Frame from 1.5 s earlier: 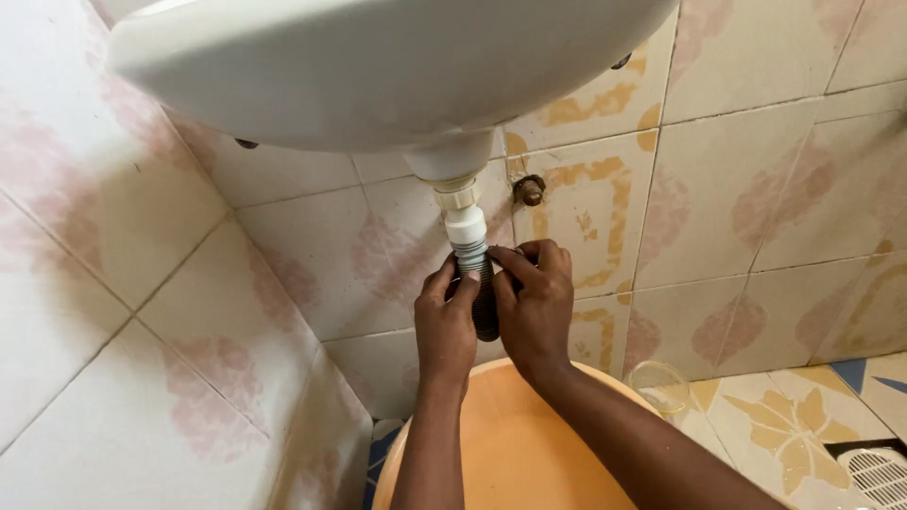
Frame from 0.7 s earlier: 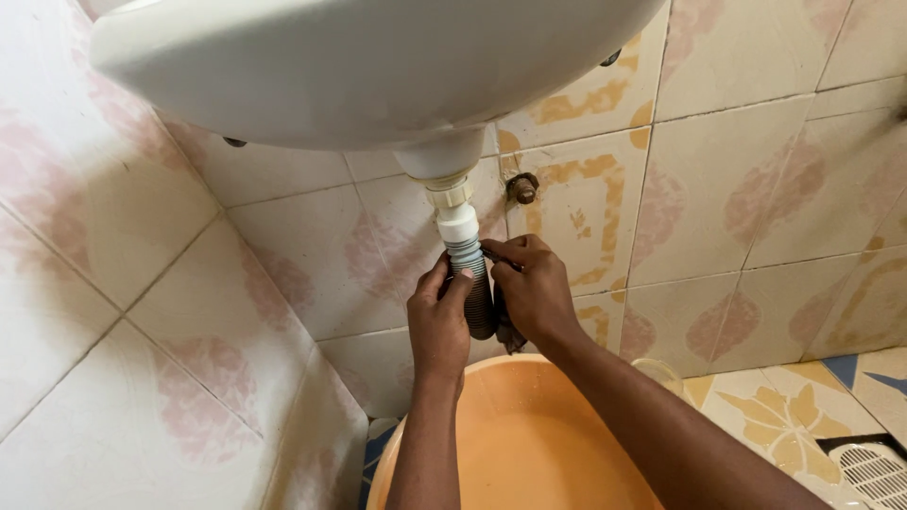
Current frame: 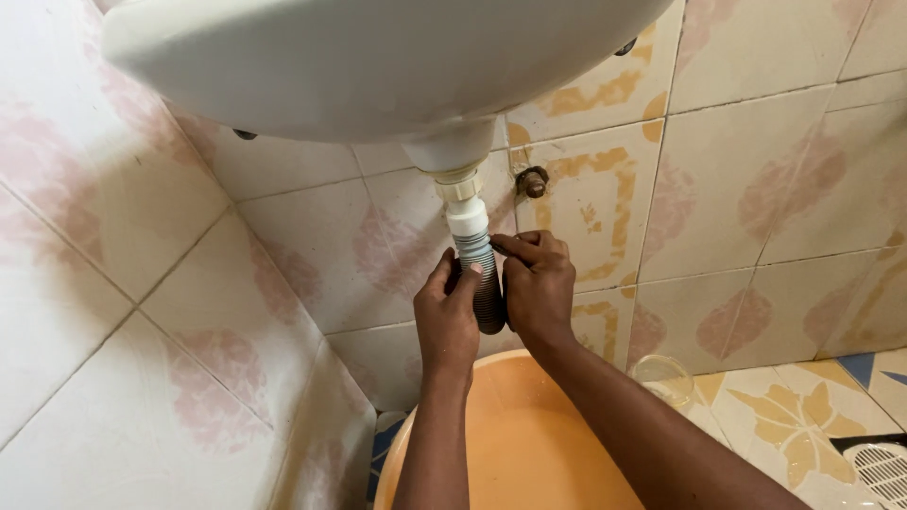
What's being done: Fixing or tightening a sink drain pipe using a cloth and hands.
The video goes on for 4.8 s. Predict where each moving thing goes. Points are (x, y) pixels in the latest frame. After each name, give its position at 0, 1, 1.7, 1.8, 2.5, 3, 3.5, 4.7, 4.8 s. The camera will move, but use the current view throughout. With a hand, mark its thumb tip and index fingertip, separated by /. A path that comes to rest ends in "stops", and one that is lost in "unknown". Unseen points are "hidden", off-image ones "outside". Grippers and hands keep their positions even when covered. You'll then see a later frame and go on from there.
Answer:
dark striped cloth: hidden (509, 331) (508, 307) (508, 303) (507, 276) (501, 286) (510, 278) (511, 332) (510, 323)
right hand: (517, 262)/(498, 235) (506, 269)/(484, 243) (511, 285)/(494, 250) (506, 288)/(492, 252) (492, 265)/(496, 253) (485, 269)/(488, 254) (493, 263)/(494, 250) (501, 250)/(497, 242) (511, 249)/(505, 242)

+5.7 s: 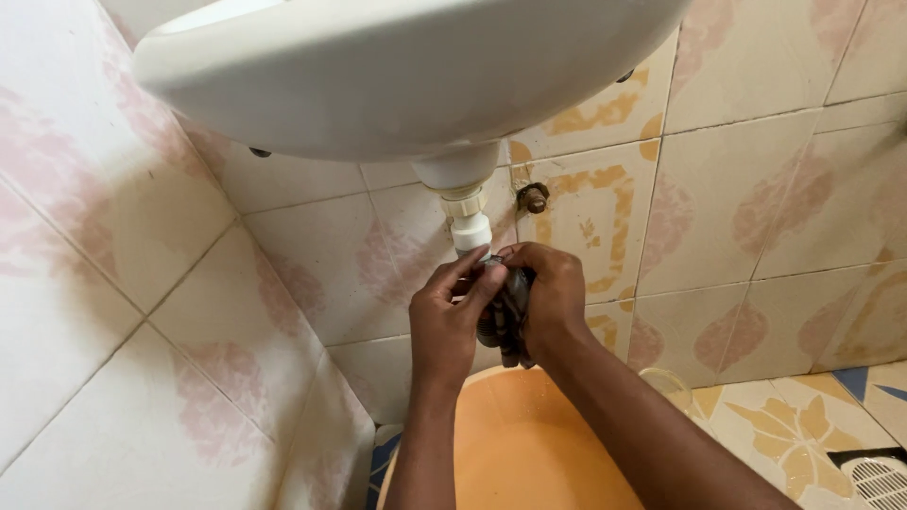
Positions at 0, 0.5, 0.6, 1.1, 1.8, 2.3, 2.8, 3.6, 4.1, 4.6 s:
dark striped cloth: (507, 312) (470, 355) (477, 350) (472, 346) (476, 353) (476, 358) (485, 357) (488, 348) stops
left hand: (499, 271)/(488, 247) (462, 279)/(463, 287) (459, 282)/(461, 296) (445, 285)/(447, 292) (466, 279)/(463, 265) (473, 283)/(474, 266) (458, 279)/(455, 268) (459, 277)/(457, 263) (468, 296)/(471, 267) (457, 285)/(455, 268)
right hand: (520, 257)/(501, 265) (484, 275)/(483, 268) (481, 279)/(485, 270) (505, 272)/(512, 261) (472, 290)/(481, 257) (475, 308)/(487, 250) (486, 306)/(480, 255) (492, 278)/(478, 256) stops

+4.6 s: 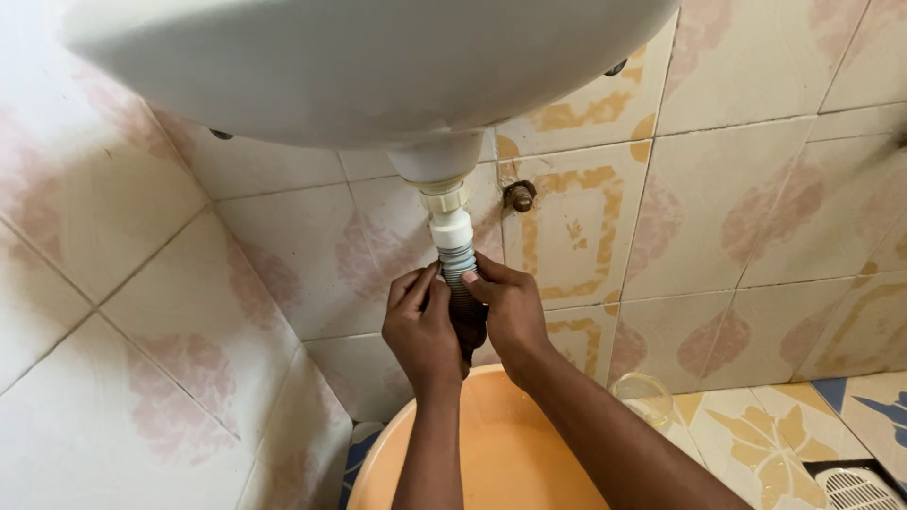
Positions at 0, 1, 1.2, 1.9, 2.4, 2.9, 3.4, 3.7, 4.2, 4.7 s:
dark striped cloth: (468, 340) (477, 340) (477, 342) (474, 347) (478, 341) (470, 334) (473, 346) (479, 341) (486, 346) (484, 329)
left hand: (438, 280)/(437, 262) (459, 278)/(453, 260) (461, 277)/(455, 260) (455, 278)/(447, 258) (461, 279)/(454, 258) (436, 271)/(436, 263) (442, 280)/(449, 269) (444, 274)/(448, 265) (467, 279)/(469, 271) (462, 271)/(473, 251)
right hand: (469, 274)/(460, 251) (472, 273)/(459, 249) (468, 271)/(460, 248) (468, 271)/(456, 249) (468, 272)/(459, 249) (500, 278)/(492, 252) (486, 271)/(469, 260) (470, 291)/(464, 278) (492, 262)/(477, 259) (484, 281)/(482, 245)

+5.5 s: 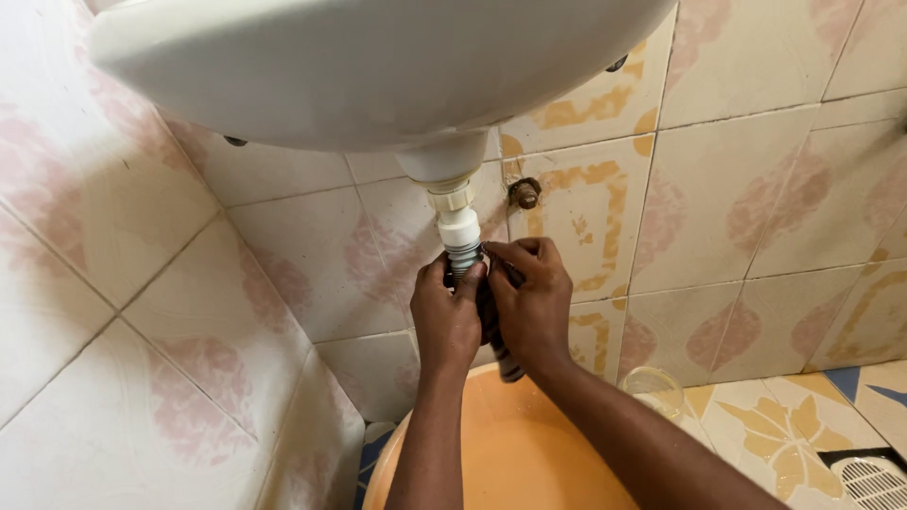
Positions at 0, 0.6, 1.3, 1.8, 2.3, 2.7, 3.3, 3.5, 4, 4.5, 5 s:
dark striped cloth: (500, 340) (507, 292) (508, 294) (503, 352) (507, 300) (496, 352) (502, 353) (503, 282) (504, 270) (526, 292) (550, 316)
left hand: (478, 263)/(460, 255) (477, 268)/(459, 255) (480, 272)/(463, 258) (489, 272)/(471, 264) (479, 280)/(465, 264) (477, 280)/(464, 263) (479, 282)/(466, 264) (472, 283)/(464, 263) stops
right hand: (497, 270)/(491, 245) (494, 274)/(485, 251) (494, 274)/(487, 250) (502, 281)/(495, 260) (494, 287)/(488, 264) (497, 292)/(482, 264) (499, 291)/(481, 261) (489, 289)/(466, 265) (489, 286)/(473, 263) (477, 298)/(460, 267) (475, 304)/(450, 272)

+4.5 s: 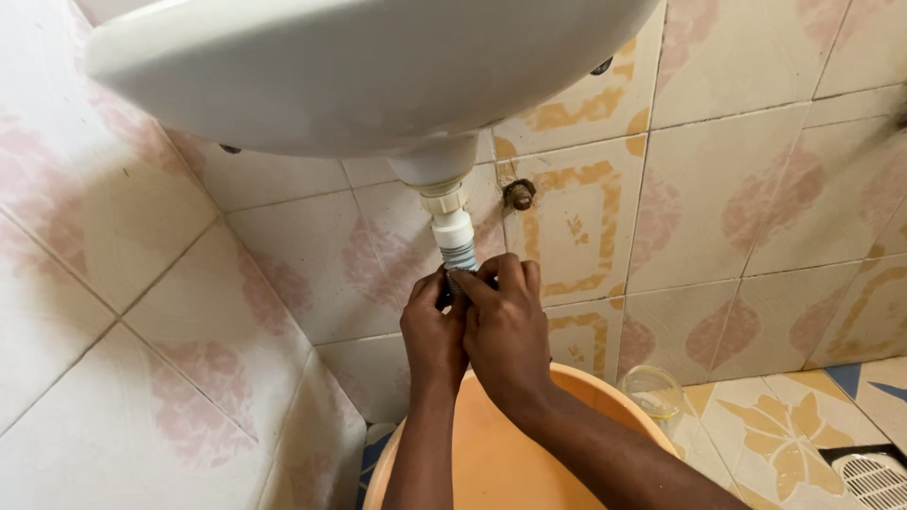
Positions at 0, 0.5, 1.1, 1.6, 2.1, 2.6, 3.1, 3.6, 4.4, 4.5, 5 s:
dark striped cloth: (522, 294) (545, 318) (545, 322) (497, 334) (490, 337) (484, 332) (455, 358) (445, 345) (460, 363) stops
left hand: (464, 284)/(456, 269) (467, 286)/(441, 255) (467, 292)/(424, 254) (482, 287)/(436, 255) (446, 281)/(458, 284) (454, 299)/(450, 291) (448, 304)/(452, 289) (421, 286)/(406, 286) (442, 290)/(438, 268) (440, 291)/(440, 272) (444, 283)/(439, 268)
right hand: (472, 300)/(456, 270) (471, 306)/(446, 274) (466, 306)/(444, 279) (516, 285)/(502, 263) (508, 282)/(499, 275) (497, 282)/(484, 276) (466, 294)/(464, 293) (476, 296)/(483, 267) (448, 318)/(462, 265) (445, 318)/(460, 264) (447, 303)/(460, 266)

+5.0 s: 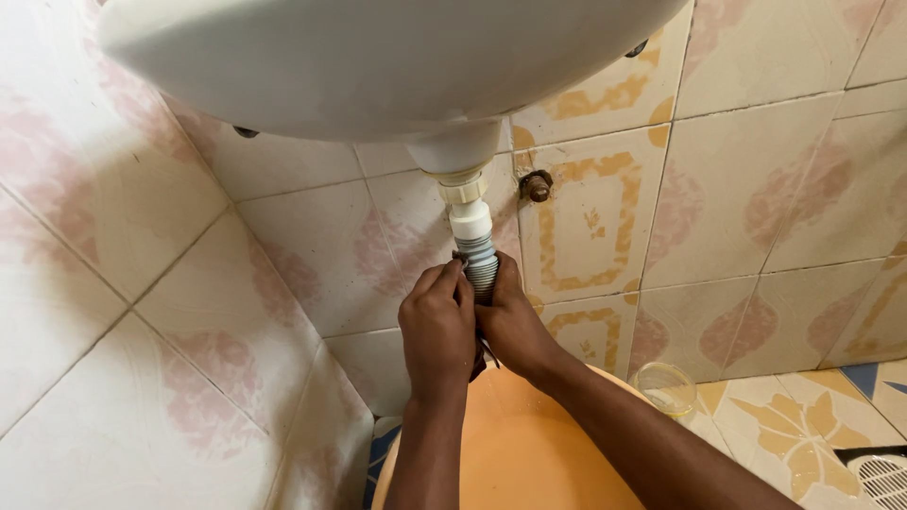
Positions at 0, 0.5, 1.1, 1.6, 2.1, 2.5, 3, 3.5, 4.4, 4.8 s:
dark striped cloth: (480, 358) (472, 351) (483, 357) (463, 259) (462, 261) (476, 349) (476, 360) (484, 363) (475, 344) (485, 350)
right hand: (464, 295)/(476, 258) (468, 312)/(482, 258) (469, 292)/(480, 255) (464, 285)/(476, 261) (463, 296)/(479, 253) (464, 313)/(478, 255) (465, 306)/(479, 255) (469, 303)/(478, 257) (477, 316)/(483, 253) (476, 306)/(483, 259)

